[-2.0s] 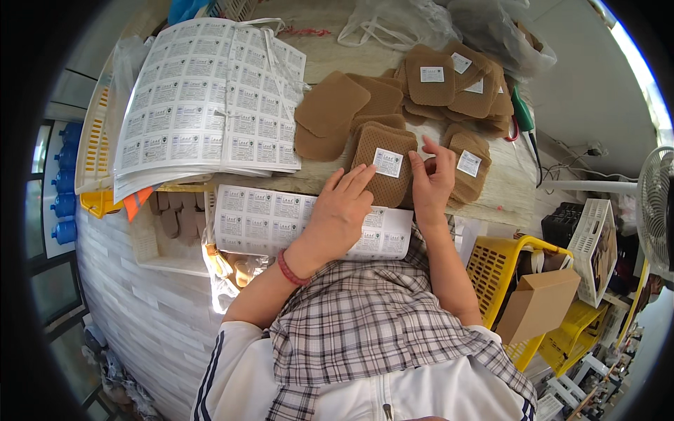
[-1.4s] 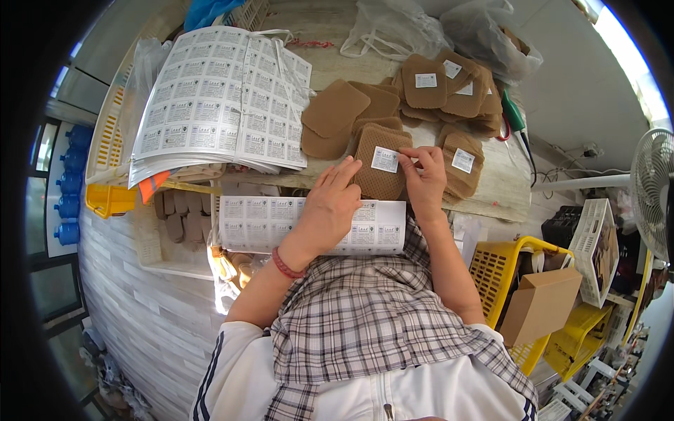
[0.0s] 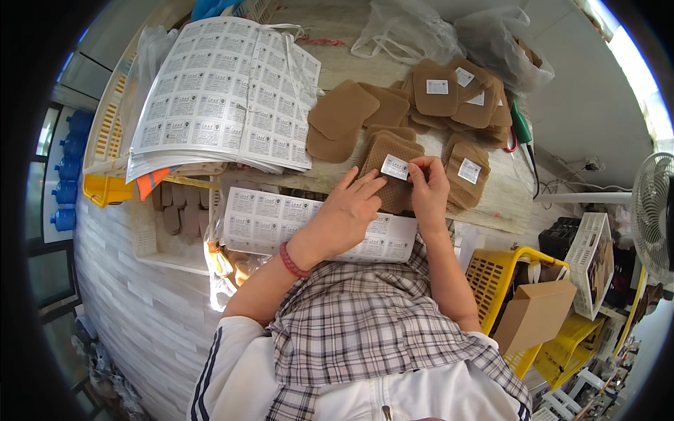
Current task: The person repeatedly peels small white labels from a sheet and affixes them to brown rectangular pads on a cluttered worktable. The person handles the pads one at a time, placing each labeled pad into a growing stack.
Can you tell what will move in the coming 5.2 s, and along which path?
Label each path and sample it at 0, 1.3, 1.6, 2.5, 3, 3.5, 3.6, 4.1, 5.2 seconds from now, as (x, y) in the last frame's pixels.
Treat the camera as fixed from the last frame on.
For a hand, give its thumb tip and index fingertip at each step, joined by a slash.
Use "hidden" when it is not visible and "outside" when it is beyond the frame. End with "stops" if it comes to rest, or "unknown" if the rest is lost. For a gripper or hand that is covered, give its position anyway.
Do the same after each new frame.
strip of white label sheet: (314, 225) (314, 226) (313, 226) (318, 227) (325, 233) (325, 241) (324, 241) (324, 222) (324, 219)
brown rectangular pad: (391, 172) (391, 172) (391, 172) (394, 169) (458, 166) stops
small white label: (396, 167) (394, 170) (394, 171) (398, 166) (460, 166) stops
small white label: hidden hidden hidden hidden hidden (385, 220) (384, 222) (407, 172) (393, 170)
right hand: (411, 164)/(411, 166) (407, 170)/(413, 161) (410, 170)/(408, 155) (420, 159)/(422, 156) (486, 170)/(488, 155) (397, 220)/(400, 219) (396, 225)/(399, 225) (424, 172)/(423, 175) (405, 166)/(408, 168)

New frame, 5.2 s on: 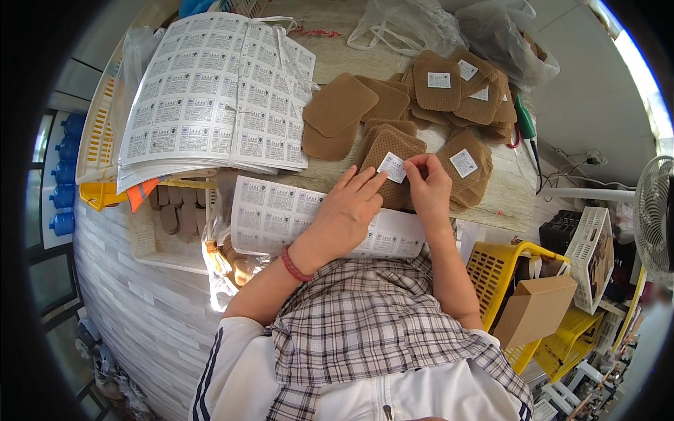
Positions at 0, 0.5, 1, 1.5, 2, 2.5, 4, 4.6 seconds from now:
strip of white label sheet: (322, 220) (321, 221) (324, 219) (326, 224) (337, 230) (339, 240) (343, 223) (342, 222)
brown rectangular pad: (392, 166) (392, 166) (392, 166) (395, 165) (457, 161) stops
small white label: (393, 167) (391, 166) (393, 162) (402, 160) (459, 159) stops
small white label: hidden hidden hidden hidden hidden (368, 225) (398, 161) (397, 164)
left hand: (374, 209)/(372, 206) (369, 206)/(370, 204) (377, 207)/(371, 203) (377, 210)/(370, 207) (383, 208)/(378, 207) (351, 212)/(346, 212) (375, 207)/(373, 205) (375, 207)/(373, 203)
right hand: (406, 163)/(409, 164) (411, 164)/(426, 142) (412, 163)/(419, 152) (425, 158)/(427, 156) (467, 173)/(473, 159) (387, 215)/(388, 211) (413, 157)/(414, 158) (407, 161)/(415, 152)

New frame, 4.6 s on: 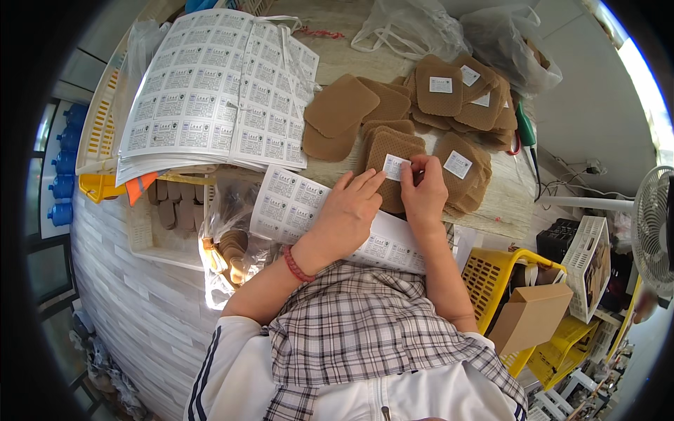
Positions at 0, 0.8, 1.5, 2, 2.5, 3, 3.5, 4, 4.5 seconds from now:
strip of white label sheet: (339, 223) (340, 220) (351, 225) (345, 235) (347, 237) (351, 232) (347, 227) stops
small white label: (396, 167) (468, 167) stops
small white label: hidden hidden hidden (360, 217) (365, 219) (407, 167) (394, 167) stops
left hand: (372, 210)/(371, 205) (371, 205)/(372, 203) (377, 201)/(372, 202) (347, 207)/(344, 203) (347, 211)/(345, 208) (368, 210)/(364, 206) stops
right hand: (406, 165)/(414, 156) (413, 158)/(416, 153) (467, 170)/(479, 151) (377, 215)/(380, 211) (374, 226)/(378, 227) (422, 166)/(422, 169) (409, 162)/(411, 164) stops

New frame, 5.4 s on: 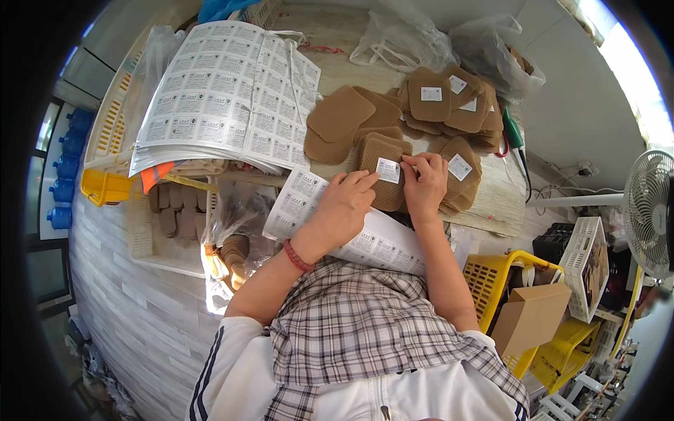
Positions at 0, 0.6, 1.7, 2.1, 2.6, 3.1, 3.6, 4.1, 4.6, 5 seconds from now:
strip of white label sheet: (348, 225) (353, 226) (370, 239) (371, 243) (373, 232) (372, 229) (374, 230) (374, 231) (378, 231) (381, 234)
brown rectangular pad: (384, 173) (421, 159) (459, 172) stops
small white label: (388, 171) (425, 156) (463, 172) stops
small white label: hidden hidden (365, 218) (371, 236) (392, 168) (390, 167) (389, 169) (387, 170) (387, 168) (391, 166)
left hand: (368, 208)/(366, 204) (365, 205)/(361, 202) (352, 211)/(351, 206) (349, 208)/(347, 206) (365, 203)/(364, 200) stops
right hand: (405, 163)/(408, 160) (448, 155)/(453, 152) (385, 218)/(384, 215) (390, 233)/(394, 233) (404, 163)/(404, 165) (402, 163)/(404, 163) (402, 163)/(404, 164) (397, 168)/(404, 154) (405, 158)/(406, 156) (408, 159)/(412, 155)

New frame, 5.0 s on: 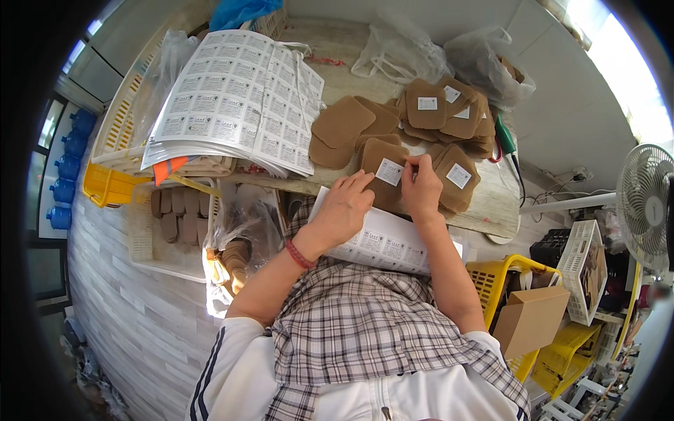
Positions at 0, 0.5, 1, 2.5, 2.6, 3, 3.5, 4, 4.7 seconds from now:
brown rectangular pad: (385, 175) (451, 176) stops
small white label: (390, 172) (454, 175) stops
small white label: hidden hidden (362, 220) (362, 223) (362, 223) (362, 223) (404, 180) (389, 169) (387, 170)
left hand: (364, 205)/(364, 204) (368, 208)/(367, 206) (350, 209)/(350, 207) (353, 207)/(352, 209) (353, 207)/(352, 209) (352, 207)/(350, 208) (364, 205)/(363, 203) stops
right hand: (406, 165)/(409, 161) (470, 168)/(479, 155) (379, 218)/(380, 214) (375, 223)/(378, 215) (375, 222)/(378, 215) (376, 224)/(379, 220) (417, 176)/(416, 178) (398, 163)/(399, 164) (397, 164)/(399, 164)

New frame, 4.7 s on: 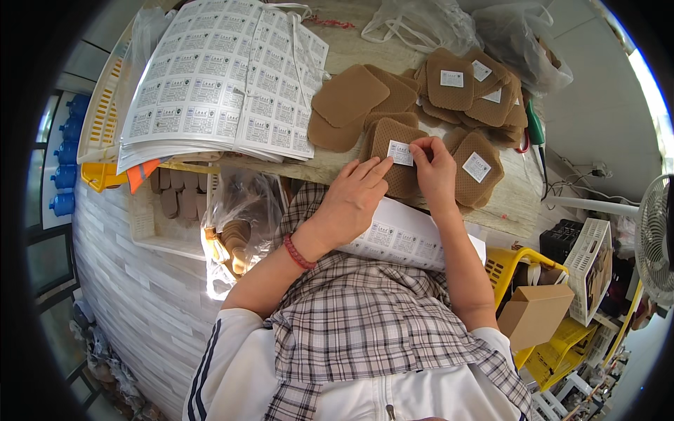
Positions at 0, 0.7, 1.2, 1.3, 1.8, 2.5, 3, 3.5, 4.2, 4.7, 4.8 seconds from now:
strip of white label sheet: (400, 229) (399, 232) (406, 233) (406, 235) (408, 235) (417, 237) (411, 241) (406, 246) stops
brown rectangular pad: (398, 158) (398, 158) (395, 156) (396, 159) (443, 151) (481, 174) stops
small white label: (400, 153) (399, 153) (397, 150) (399, 154) (447, 145) (484, 171) stops
left hand: (373, 196)/(376, 192) (374, 194)/(377, 189) (374, 191)/(374, 188) (374, 193)/(371, 191) (370, 193)/(369, 191) (369, 198)/(366, 198) (344, 204)/(350, 203) (355, 214)/(357, 204) (354, 206)/(348, 207) (353, 206)/(348, 212) (356, 208)/(351, 212)
right hand: (412, 146)/(415, 146) (417, 146)/(421, 137) (418, 140)/(424, 140) (421, 141)/(428, 142) (467, 138)/(472, 138) (441, 186)/(450, 166) (377, 216)/(372, 207) (367, 218)/(369, 206) (368, 219)/(368, 214) (365, 224)/(367, 221) (365, 227)/(366, 225)

